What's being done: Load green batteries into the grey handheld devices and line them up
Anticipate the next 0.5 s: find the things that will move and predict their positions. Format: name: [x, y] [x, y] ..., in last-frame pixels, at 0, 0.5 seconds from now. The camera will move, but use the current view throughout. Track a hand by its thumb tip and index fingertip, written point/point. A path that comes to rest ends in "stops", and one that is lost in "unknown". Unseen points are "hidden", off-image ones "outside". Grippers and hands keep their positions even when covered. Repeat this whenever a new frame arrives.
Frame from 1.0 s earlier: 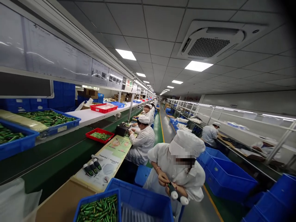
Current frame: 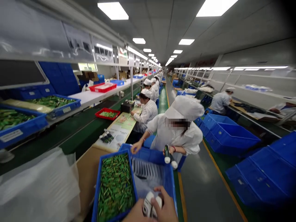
bunch of grey and white handheld devices: [151, 206] outside
right hand: [152, 196]/[153, 191] [149, 172]/[151, 177]

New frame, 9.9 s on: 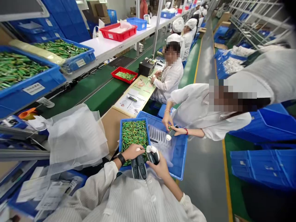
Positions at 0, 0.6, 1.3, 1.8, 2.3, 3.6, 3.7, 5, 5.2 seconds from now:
bunch of grey and white handheld devices: [139, 166] [127, 169] [119, 157] [115, 149] [116, 151] [113, 153] [111, 150] [126, 161] [127, 163]
grey and white handheld device: [153, 157] [147, 155] [162, 150] [160, 151] [158, 151] stops
left hand: [145, 149]/[145, 151] [135, 155]/[135, 156] [122, 142]/[122, 141] [116, 136]/[116, 137] [114, 138]/[115, 139] [110, 140]/[112, 143] [108, 138]/[110, 142] [135, 147]/[134, 152] [136, 150]/[134, 155]
right hand: [148, 160]/[152, 152] [146, 158]/[146, 156] [162, 146]/[163, 149] [150, 141]/[151, 139] [137, 142]/[138, 142] [135, 144]/[137, 142] [136, 144]/[137, 142] [135, 166]/[135, 162] [136, 171]/[136, 167]

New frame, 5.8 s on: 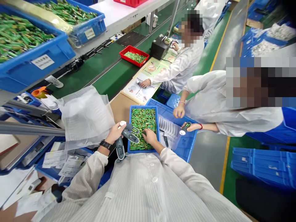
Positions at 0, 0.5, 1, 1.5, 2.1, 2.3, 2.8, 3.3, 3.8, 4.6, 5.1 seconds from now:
bunch of grey and white handheld devices: [126, 138] [129, 136] [139, 137] [140, 145] [140, 148] [138, 147] [123, 132] [126, 132] [137, 133] [126, 128] [126, 129]
green battery: hidden [149, 131] [146, 137] [147, 145] [147, 152] [145, 150] hidden hidden hidden hidden hidden
green battery: hidden hidden hidden hidden hidden hidden hidden [144, 123] [147, 133] hidden hidden
left hand: [127, 124]/[127, 125] [128, 123]/[128, 124] [138, 123]/[137, 126] [143, 128]/[140, 132] [142, 134]/[141, 139] [138, 131]/[137, 136] [118, 121]/[118, 120] [121, 121]/[121, 120] [133, 121]/[133, 121] [120, 119]/[119, 118] [119, 120]/[118, 117]
right hand: [143, 133]/[143, 131] [147, 133]/[147, 129] [147, 141]/[149, 141] [146, 143]/[144, 141] [144, 157]/[142, 151] [144, 151]/[143, 144] [142, 124]/[142, 123] [142, 124]/[141, 123] [147, 135]/[147, 134] [150, 129]/[150, 127] [143, 131]/[145, 130]

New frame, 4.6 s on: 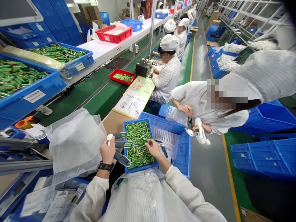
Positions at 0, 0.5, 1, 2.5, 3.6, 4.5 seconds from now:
bunch of grey and white handheld devices: [121, 146] [119, 149] [126, 144] [115, 142] [131, 138] [123, 136]
green battery: hidden hidden hidden hidden [140, 150] [132, 149]
left hand: [114, 137]/[113, 136] [113, 139]/[112, 136] [121, 132]/[119, 129] [106, 137]/[105, 136] [125, 124]/[124, 122] [117, 129]/[120, 131]
right hand: [145, 143]/[146, 141] [140, 145]/[141, 144] [138, 154]/[139, 153] [138, 147]/[139, 147] [139, 149]/[141, 149] [134, 145]/[131, 141]

